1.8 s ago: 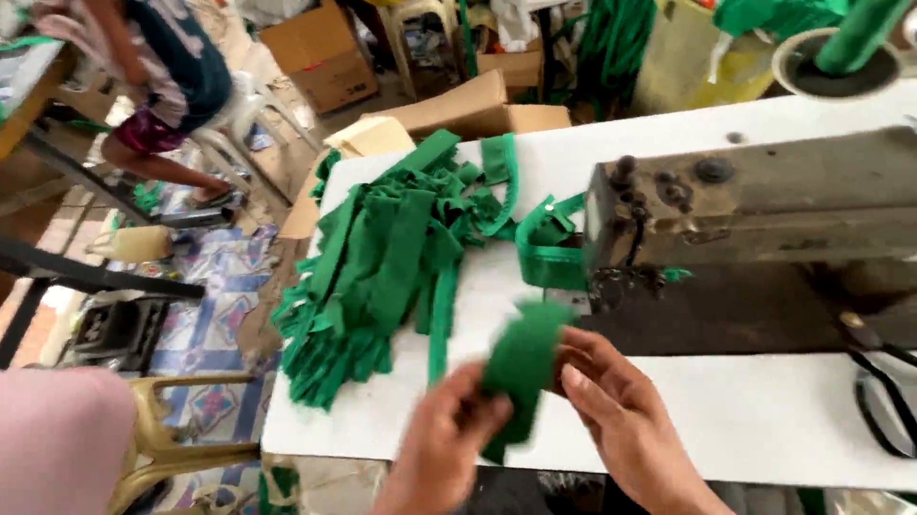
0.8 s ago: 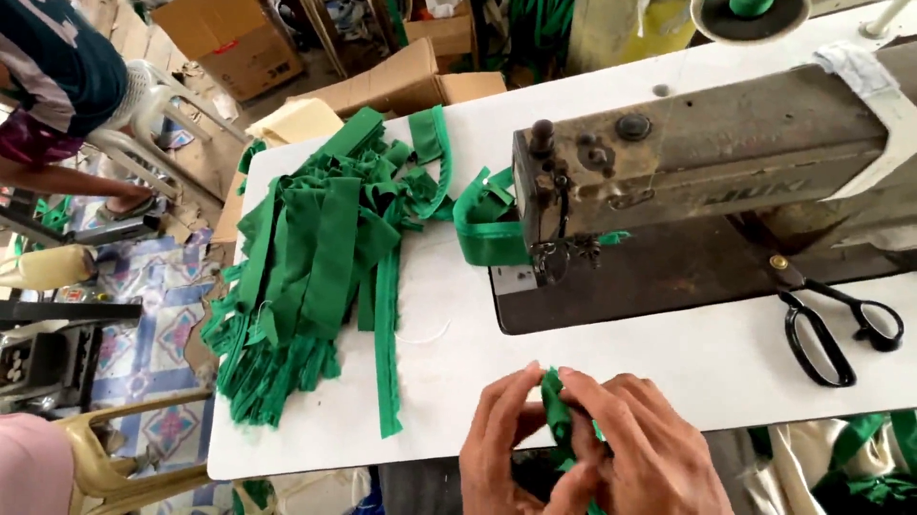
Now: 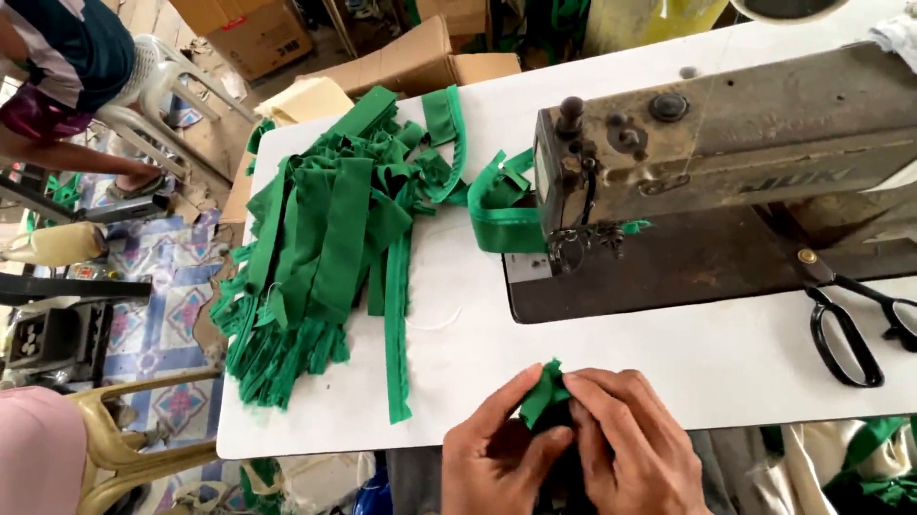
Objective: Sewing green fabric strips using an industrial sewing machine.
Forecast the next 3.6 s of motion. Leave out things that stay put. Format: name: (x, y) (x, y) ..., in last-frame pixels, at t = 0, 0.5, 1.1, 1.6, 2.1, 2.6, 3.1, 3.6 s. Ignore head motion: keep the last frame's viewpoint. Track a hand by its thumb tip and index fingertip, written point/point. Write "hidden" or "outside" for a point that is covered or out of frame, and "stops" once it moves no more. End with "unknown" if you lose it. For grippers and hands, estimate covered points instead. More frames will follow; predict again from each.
green fabric strip with zipper: (546, 401) (545, 417) (562, 430) (572, 439) (578, 440) (575, 450) (444, 352) (446, 346)
left hand: (555, 421)/(542, 371) (525, 390)/(536, 395) (525, 380)/(522, 364) (550, 394)/(551, 374) (565, 394)/(568, 402) (543, 402)/(556, 408) (557, 278)/(552, 290) (547, 278)/(550, 285)
right hand: (578, 403)/(566, 375) (570, 402)/(558, 391) (588, 406)/(592, 399) (597, 412)/(594, 409) (602, 409)/(594, 397) (584, 409)/(586, 422) (572, 306)/(577, 312) (562, 344)/(571, 303)

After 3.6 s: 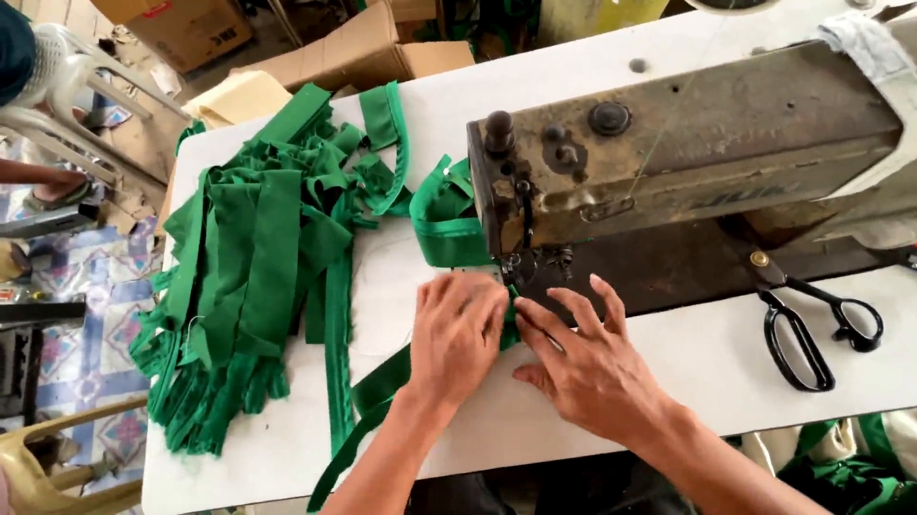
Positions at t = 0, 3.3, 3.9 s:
green fabric strip with zipper: (387, 382) (367, 301) (371, 303)
left hand: (495, 298)/(499, 305) (486, 271)/(490, 278) (487, 273)/(484, 292)
right hand: (515, 370)/(522, 323) (608, 335)/(634, 307) (515, 282)/(517, 290)

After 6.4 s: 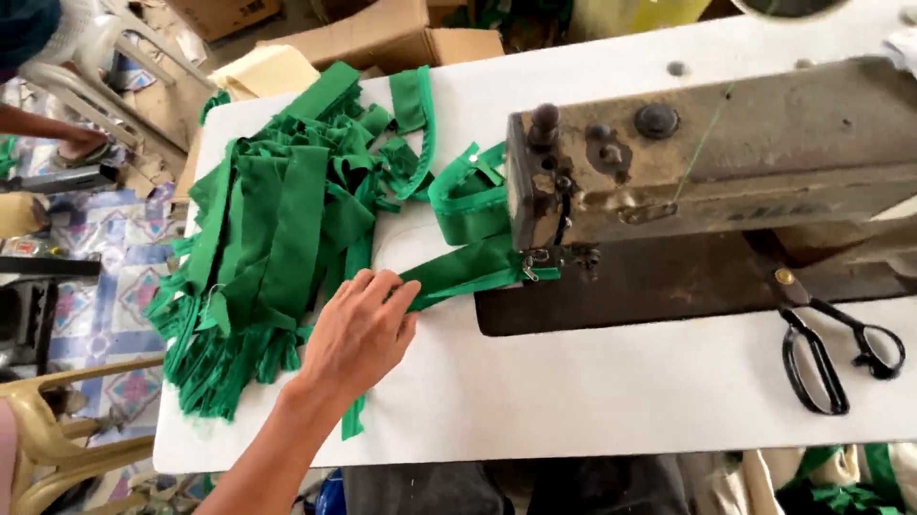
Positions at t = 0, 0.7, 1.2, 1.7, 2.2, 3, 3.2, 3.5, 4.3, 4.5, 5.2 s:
green fabric strip with zipper: (444, 275) (445, 276) (516, 337) (532, 378) (535, 382) (537, 377) (539, 376) (537, 365) (542, 355) stops
left hand: (409, 312)/(417, 292) (411, 310)/(404, 302) (521, 420)/(523, 441) (522, 335)/(521, 321) (504, 338)/(525, 297) (503, 343)/(533, 294) (504, 343)/(535, 292) (503, 329)/(532, 292) (545, 406)/(546, 412) (540, 409)/(534, 421) (550, 407)/(565, 412)

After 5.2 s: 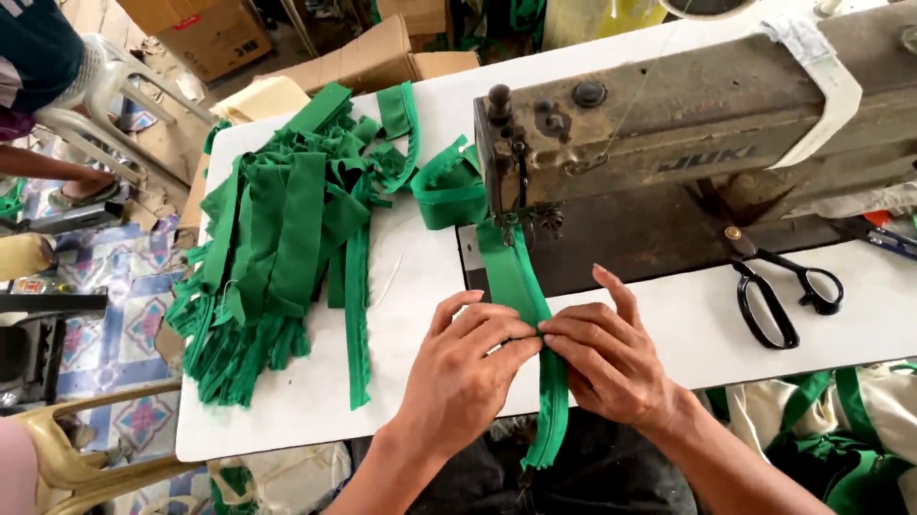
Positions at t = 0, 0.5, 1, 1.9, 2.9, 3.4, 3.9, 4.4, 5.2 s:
green fabric strip with zipper: (520, 293) (522, 285) (517, 298) (517, 282) (507, 255) (501, 254) (497, 241) stops
left hand: (526, 339)/(539, 341) (552, 365)/(556, 362) (510, 411)/(508, 398) (507, 304)/(505, 272) (505, 266)/(504, 245) (503, 306)/(507, 289) (504, 297)/(494, 307) (512, 311)/(506, 312) (502, 305)/(514, 280)
right hand: (558, 355)/(548, 340) (548, 354)/(535, 330) (552, 378)/(538, 380) (540, 361)/(524, 370) (534, 309)/(528, 315) (533, 338)/(522, 335) (530, 342)/(523, 336) (536, 346)/(528, 333) (536, 340)/(537, 345)

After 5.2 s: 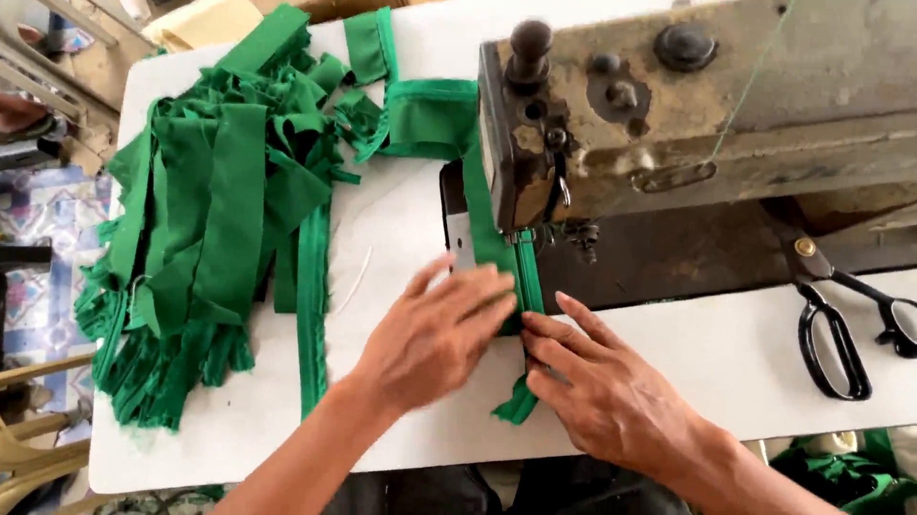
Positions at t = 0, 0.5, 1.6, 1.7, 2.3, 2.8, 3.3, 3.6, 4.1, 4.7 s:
green fabric strip with zipper: (499, 236) (504, 252) (479, 170) (477, 164) (476, 162) (482, 138) (479, 124) (479, 125) (473, 125) (453, 197)
left hand: (495, 330)/(513, 298) (497, 296)/(503, 260) (489, 300)/(502, 258) (488, 304)/(501, 259) (490, 316)/(504, 264) (478, 280)/(499, 245) (476, 262)/(498, 238) (472, 260)/(505, 237) (473, 271)/(500, 233) (505, 322)/(507, 261)
right hand: (537, 381)/(537, 383) (536, 346)/(535, 346) (543, 307)/(525, 297) (548, 312)/(529, 296) (526, 317)/(517, 305) (533, 299)/(520, 283) (534, 296)/(521, 270) (522, 295)/(529, 283) (535, 286)/(542, 280) (606, 239)/(598, 230)

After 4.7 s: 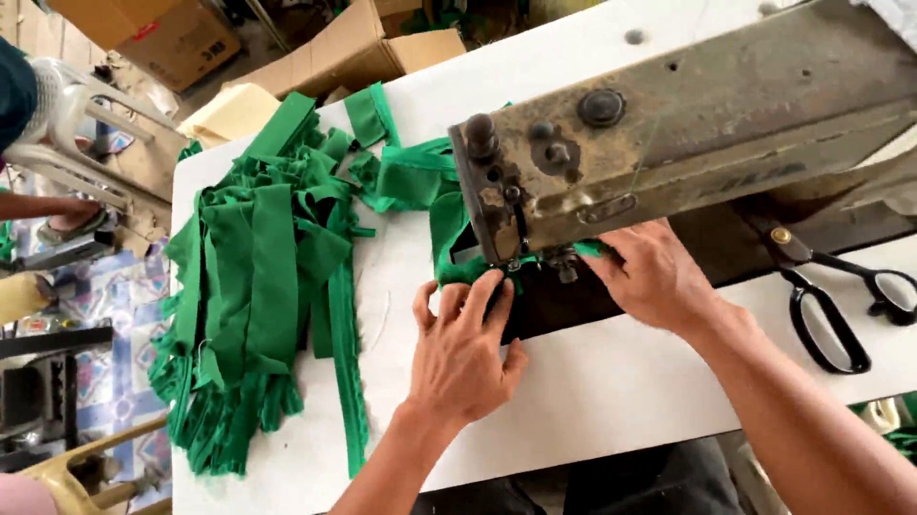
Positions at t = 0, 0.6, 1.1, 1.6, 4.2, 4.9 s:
green fabric strip with zipper: (453, 240) (449, 252) (445, 246) (442, 242) (433, 263) (433, 263)
green fabric strip with zipper: (274, 269) (274, 269) (274, 269) (274, 269) (506, 395) (544, 422)
left hand: (513, 343)/(507, 289) (514, 356)/(509, 298) (511, 356)/(508, 300) (505, 344)/(504, 289) (494, 476)/(462, 427) (501, 441)/(504, 413)

